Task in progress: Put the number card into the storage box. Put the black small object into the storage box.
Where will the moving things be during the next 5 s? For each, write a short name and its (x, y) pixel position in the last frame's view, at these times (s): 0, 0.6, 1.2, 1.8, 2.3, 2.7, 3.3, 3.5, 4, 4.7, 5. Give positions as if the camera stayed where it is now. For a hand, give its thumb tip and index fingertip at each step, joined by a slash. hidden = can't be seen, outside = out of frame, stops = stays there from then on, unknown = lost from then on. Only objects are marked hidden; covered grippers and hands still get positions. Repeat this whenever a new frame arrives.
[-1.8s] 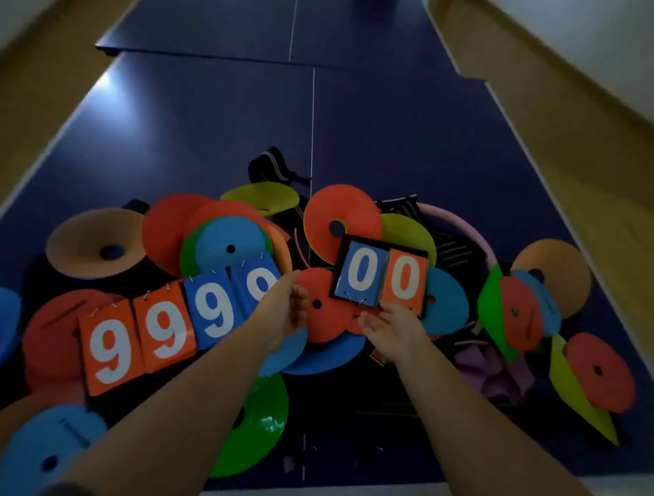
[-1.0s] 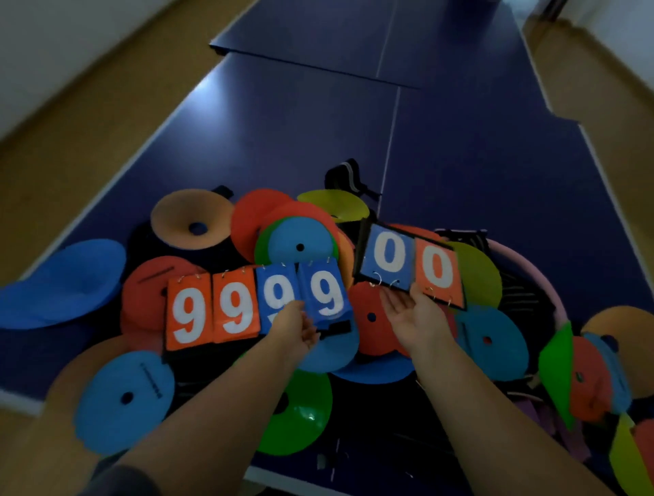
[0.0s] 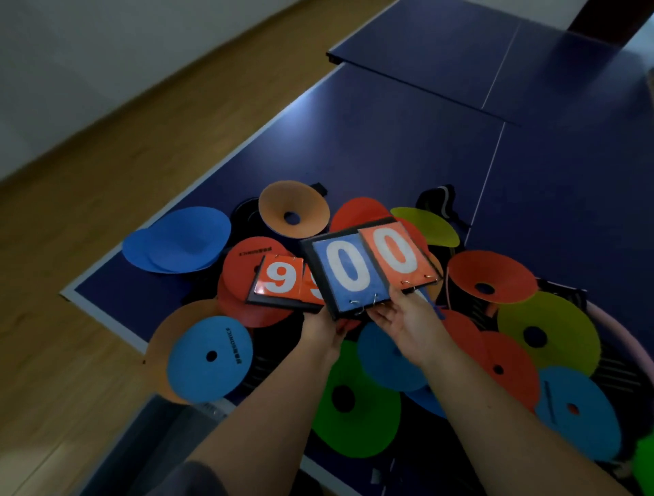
four-digit flip scoreboard: (305, 286) (199, 402) outside outside (159, 495) (183, 474) (179, 450) (177, 450) (131, 473) hidden hidden
two-digit flip scoreboard: (370, 264) (276, 351) outside outside (151, 489) (155, 482) (152, 484) (152, 482) (116, 493) hidden hidden
left hand: (337, 298)/(336, 295) (173, 348)/(186, 335) outside outside outside outside outside/(162, 493) outside/(160, 495) (67, 466)/(74, 455) (229, 344)/(251, 344) (455, 328)/(472, 336)
right hand: (389, 285)/(379, 277) (325, 308)/(312, 311) outside/(88, 473) (188, 463)/(187, 451) (200, 444)/(198, 431) (202, 436)/(200, 428) (194, 436)/(194, 432) (178, 442)/(184, 432) (103, 435)/(94, 434) (284, 347)/(271, 354) (523, 356)/(509, 358)

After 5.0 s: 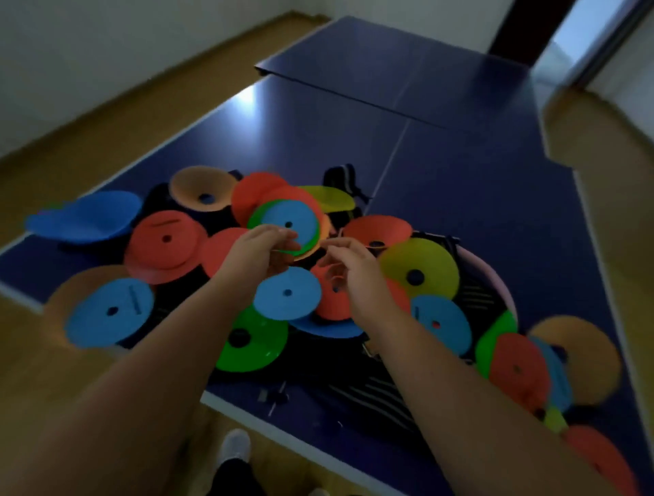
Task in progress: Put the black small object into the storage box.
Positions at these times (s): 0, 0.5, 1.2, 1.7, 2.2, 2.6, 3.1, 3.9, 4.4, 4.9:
gray whistle with black cord: (271, 396) (271, 396) (271, 396) (271, 396) (271, 396) (271, 396) (292, 394) (300, 349) (318, 367) (342, 355)
left hand: (283, 232)/(293, 236) (343, 243)/(350, 252) (273, 272)/(274, 267) (317, 252)/(324, 255) (316, 267)/(314, 274) (291, 346)/(299, 349) (284, 393)/(301, 374) (300, 347)/(297, 344) (325, 367)/(332, 349) (345, 349)/(345, 349)
right hand: (331, 246)/(320, 248) (364, 270)/(357, 266) (318, 296)/(329, 292) (328, 275)/(323, 269) (317, 291)/(316, 288) (280, 376)/(281, 369) (318, 396)/(307, 386) (308, 364)/(302, 367) (369, 351)/(354, 362) (385, 326)/(370, 331)

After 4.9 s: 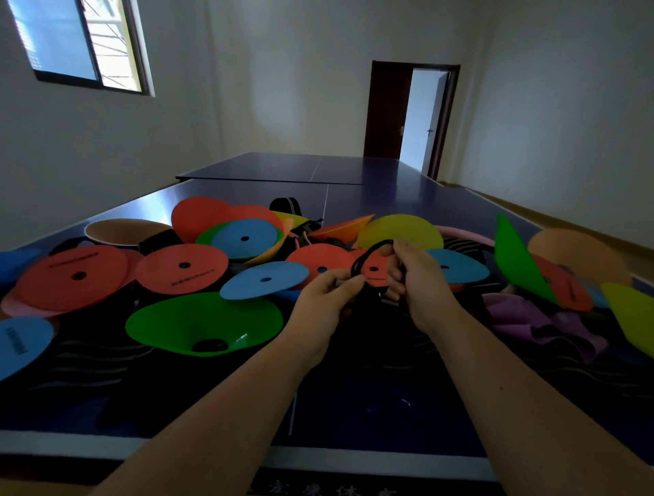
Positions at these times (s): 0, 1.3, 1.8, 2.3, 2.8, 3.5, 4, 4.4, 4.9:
gray whistle with black cord: (363, 289) (379, 297) (358, 278) (333, 260) (360, 269) (369, 284) (352, 264) (342, 263) (346, 266)
left hand: (364, 279)/(363, 282) (384, 310)/(372, 304) (355, 282)/(344, 282) (333, 275)/(326, 262) (358, 280)/(357, 270) (361, 297)/(360, 281) (341, 273)/(345, 266) (335, 271)/(337, 253) (341, 271)/(348, 265)
right hand: (396, 243)/(382, 257) (378, 260)/(391, 285) (363, 268)/(370, 289) (350, 286)/(347, 295) (372, 265)/(368, 278) (383, 264)/(369, 258) (368, 267)/(363, 261) (358, 274)/(351, 253) (364, 271)/(351, 254)

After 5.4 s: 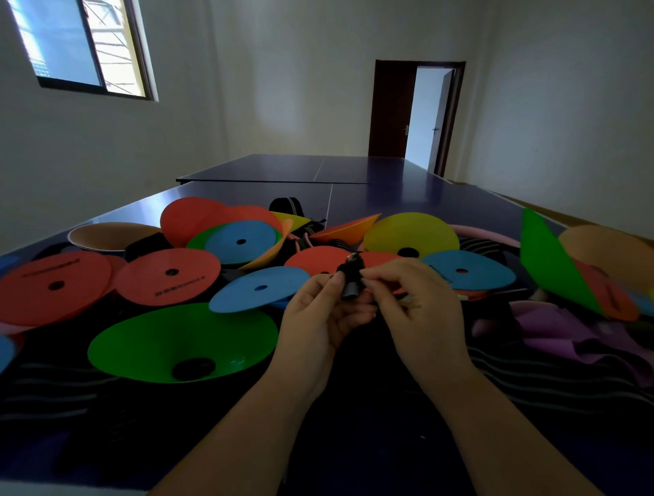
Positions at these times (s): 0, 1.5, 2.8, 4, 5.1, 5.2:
gray whistle with black cord: (350, 276) (348, 274) (351, 280) (376, 292) (351, 387) (342, 412)
left hand: (341, 274)/(356, 280) (346, 285)/(348, 274) (344, 282)/(349, 283) (369, 301)/(371, 304) (332, 354)/(342, 350) (323, 376)/(330, 370)
right hand: (372, 278)/(363, 273) (362, 283)/(363, 287) (365, 275)/(355, 265) (388, 268)/(381, 275) (382, 424)/(386, 395) (375, 441)/(383, 416)

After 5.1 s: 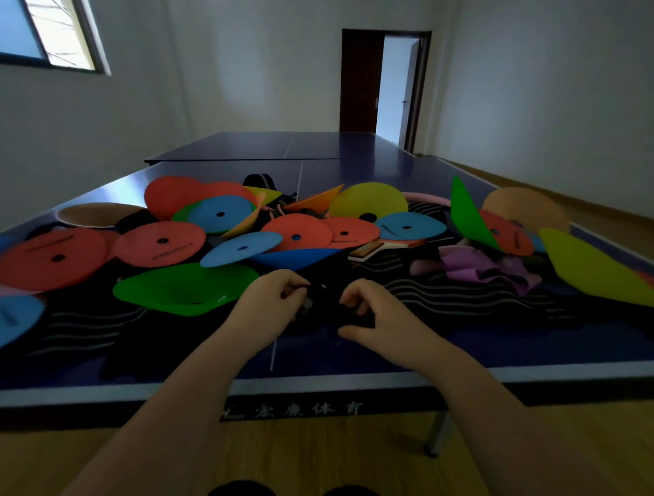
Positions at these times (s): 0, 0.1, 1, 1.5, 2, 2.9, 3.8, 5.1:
gray whistle with black cord: (314, 301) (307, 316) (316, 335) stops
blue whistle with black cord: (355, 320) (355, 320) (323, 267) (304, 243) (329, 259) (331, 250) (321, 230) (317, 225)
left hand: (301, 287)/(309, 285) (295, 302)/(300, 299) (322, 266)/(328, 259) (303, 232)/(311, 241) (332, 275)/(330, 260) (329, 261)/(342, 257) (312, 244)/(301, 241) (305, 238)/(294, 242)
right hand: (338, 329)/(341, 309) (333, 339)/(339, 322) (320, 278)/(321, 254) (341, 262)/(337, 269) (342, 241)/(336, 252) (347, 232)/(356, 251) (326, 271)/(325, 274) (339, 262)/(318, 244)

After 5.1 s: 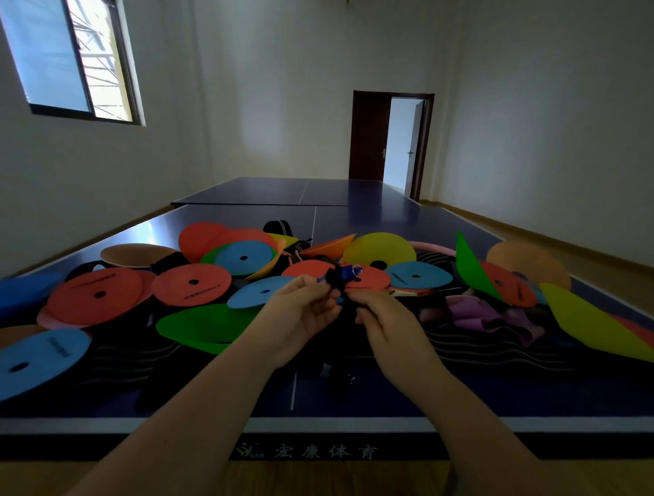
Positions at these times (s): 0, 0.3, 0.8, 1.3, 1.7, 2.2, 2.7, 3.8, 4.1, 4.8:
blue whistle with black cord: (342, 277) (341, 302) (360, 304) (341, 286) (342, 281) (333, 287) (334, 289) (344, 293) (347, 292) (351, 291)
left hand: (329, 287)/(320, 290) (339, 301)/(334, 302) (347, 305)/(348, 299) (333, 276)/(343, 264) (333, 288)/(353, 278) (320, 267)/(337, 285) (324, 266)/(340, 287) (337, 273)/(346, 292) (346, 289)/(356, 289) (341, 284)/(343, 281)
right hand: (358, 308)/(340, 292) (354, 297)/(340, 292) (366, 281)/(361, 280) (360, 286)/(347, 266) (355, 283)/(350, 267) (347, 294)/(335, 269) (361, 292)/(344, 284) (356, 290)/(348, 275) (356, 291)/(350, 287) (368, 284)/(365, 280)

